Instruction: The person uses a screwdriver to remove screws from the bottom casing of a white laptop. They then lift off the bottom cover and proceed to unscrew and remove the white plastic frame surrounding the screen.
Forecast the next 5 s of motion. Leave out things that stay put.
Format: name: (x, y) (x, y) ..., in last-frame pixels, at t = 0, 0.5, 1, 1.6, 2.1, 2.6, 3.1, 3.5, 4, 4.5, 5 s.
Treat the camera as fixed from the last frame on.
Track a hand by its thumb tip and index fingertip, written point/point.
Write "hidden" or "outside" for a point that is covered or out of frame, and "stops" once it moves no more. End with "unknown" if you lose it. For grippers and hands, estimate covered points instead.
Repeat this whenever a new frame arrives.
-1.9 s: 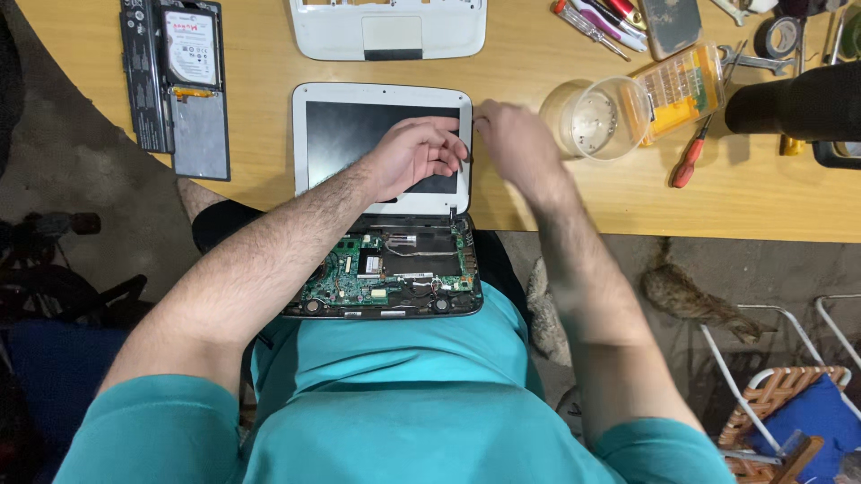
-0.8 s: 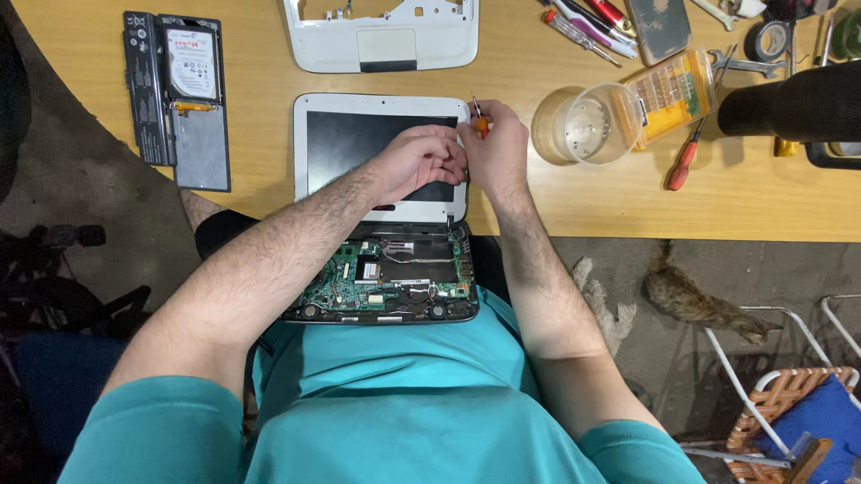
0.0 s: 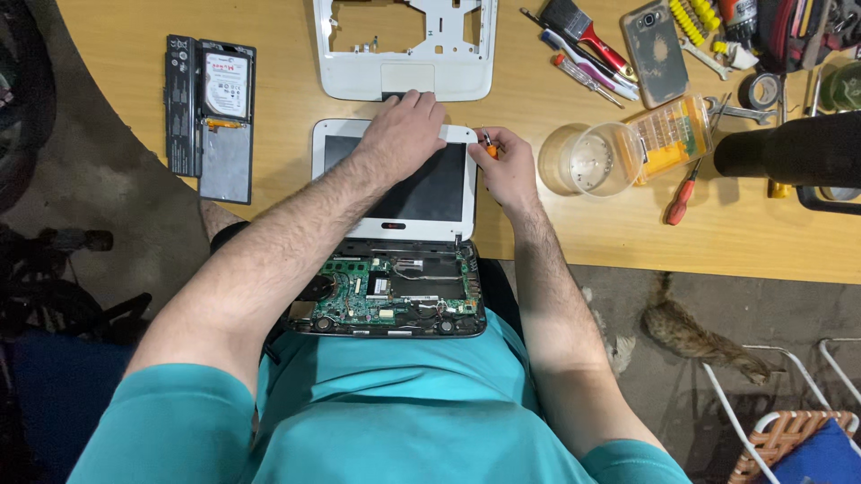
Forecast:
small orange-handled screwdriver: (490, 148) (490, 149) (489, 148) (488, 148) (489, 150) (487, 148) (485, 148) (485, 149) (477, 147) (481, 174) (483, 192)
left hand: (442, 146)/(434, 115) (455, 145)/(436, 113) (434, 144)/(417, 113) (423, 147)/(393, 119) (424, 145)/(396, 118) (399, 142)/(360, 118) (388, 142)/(337, 114) (381, 147)/(332, 124) (343, 138)/(304, 132) (313, 157)/(314, 181) (313, 172)/(310, 195)
right hand: (471, 145)/(472, 136) (469, 148)/(472, 135) (467, 151)/(470, 136) (471, 152)/(473, 139) (472, 150)/(472, 138) (470, 150)/(469, 141) (467, 146)/(467, 152) (466, 145)/(467, 152) (466, 150)/(468, 163) (467, 179)/(467, 182) (465, 195)/(473, 213)

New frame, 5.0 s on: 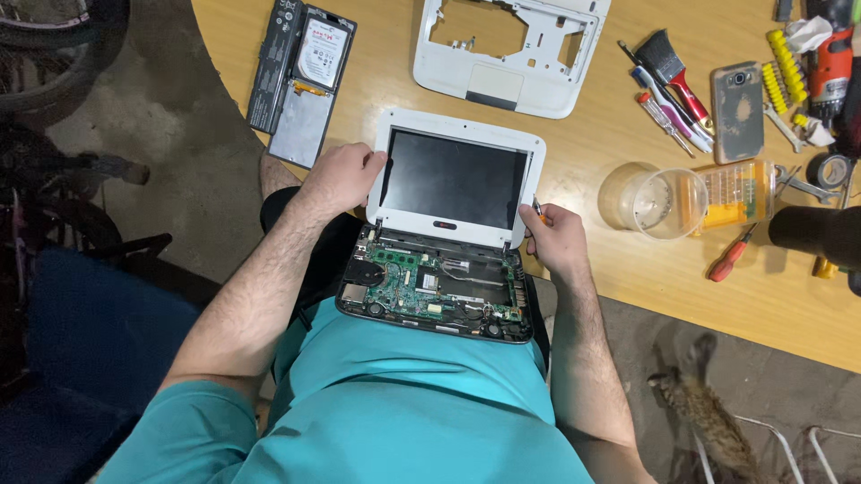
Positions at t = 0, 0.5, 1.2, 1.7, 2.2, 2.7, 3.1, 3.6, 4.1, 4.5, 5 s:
white plastic screen bezel: (455, 177) (456, 178) (458, 176) (467, 164) (457, 235) (450, 211) (472, 135) (405, 104) (237, 55) outside outside
small orange-handled screwdriver: (540, 211) (535, 225) (537, 231) (555, 226) (584, 235) (590, 223) (571, 222) (556, 201) (575, 209) (564, 209) (561, 209)
left hand: (385, 156)/(375, 177) (397, 221)/(382, 178) (408, 236)/(387, 215) (379, 215)/(368, 150) (368, 183)/(370, 186) (372, 182)/(372, 180) (372, 178)/(375, 162) (339, 185)/(340, 177) (242, 134)/(242, 129) (249, 75)/(255, 75) (239, 59)/(243, 58)
right hand: (521, 211)/(524, 229) (518, 224)/(523, 239) (515, 231)/(529, 234) (534, 225)/(538, 220) (552, 212)/(558, 224) (547, 214)/(569, 201) (540, 214)/(553, 200) (538, 193)/(534, 180) (553, 195)/(556, 190) (544, 195)/(546, 189) (542, 195)/(545, 191)

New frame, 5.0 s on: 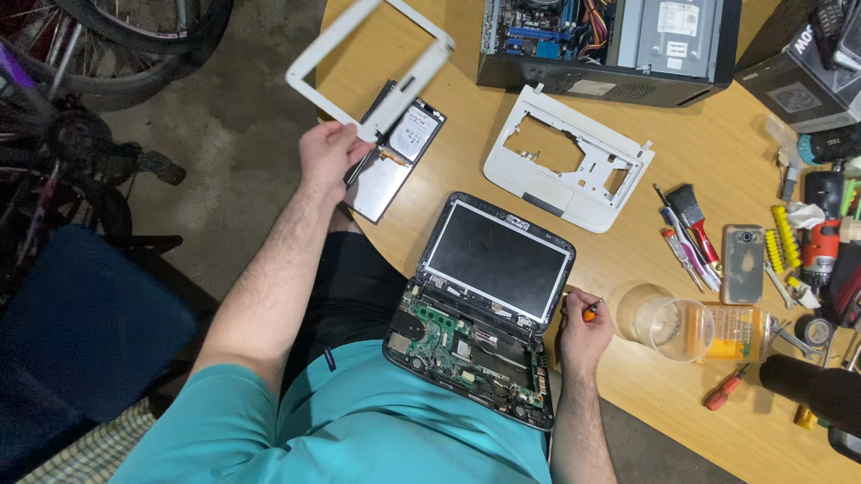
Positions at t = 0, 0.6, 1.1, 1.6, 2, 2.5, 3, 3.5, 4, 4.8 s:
white plastic screen bezel: (370, 63) (359, 46) (361, 40) (366, 37) (367, 87) (367, 87) (367, 87) (367, 87) hidden hidden
small orange-handled screwdriver: (589, 312) (590, 313) (590, 314) (589, 313) (589, 315) (590, 310) (587, 333) (585, 330) (576, 313) (460, 253)
left hand: (352, 123)/(352, 122) (339, 105)/(328, 104) (350, 105)/(322, 87) (351, 100)/(319, 72) (367, 144)/(349, 126) (440, 254)/(441, 229) (428, 259)/(437, 235) (421, 269)/(435, 237) (434, 278)/(442, 232) (437, 275)/(442, 237)
right hand: (573, 295)/(576, 292) (574, 295)/(578, 291) (575, 297)/(575, 294) (575, 297)/(575, 295) (576, 297)/(576, 297) (577, 308)/(587, 303) (567, 325)/(577, 321) (566, 325)/(573, 318) (563, 308)/(591, 294) (450, 257)/(456, 245)

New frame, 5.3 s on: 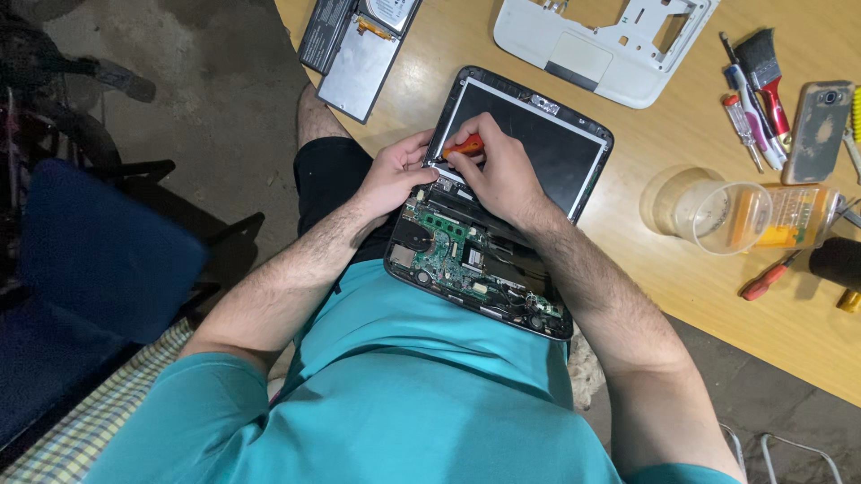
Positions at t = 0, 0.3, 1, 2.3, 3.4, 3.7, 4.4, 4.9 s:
small orange-handled screwdriver: (463, 147) (455, 157) hidden hidden (465, 147) (481, 156) (465, 144) (483, 138)
right hand: (451, 155)/(457, 141) (447, 167)/(446, 153) (431, 156)/(426, 130) (417, 145)/(432, 142) (450, 152)/(450, 142) (470, 166)/(470, 150) (452, 150)/(466, 130) (471, 134)/(486, 120)

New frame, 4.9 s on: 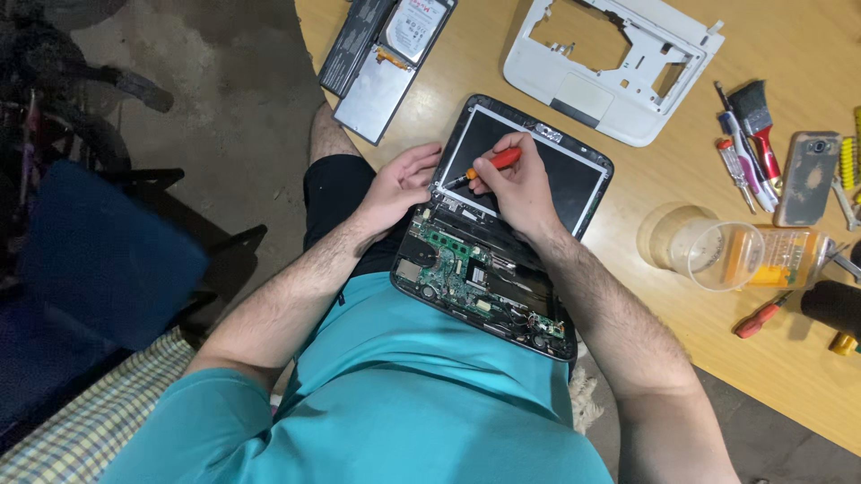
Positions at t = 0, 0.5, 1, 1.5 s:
small orange-handled screwdriver: (488, 165) (490, 164) (509, 162) (501, 191)
left hand: (429, 198)/(439, 148) (446, 193)/(445, 180) (449, 196)/(446, 181) (474, 196)/(473, 199)
right hand: (477, 162)/(492, 149) (478, 157)/(494, 153) (492, 171)/(492, 158) (472, 199)/(479, 195)

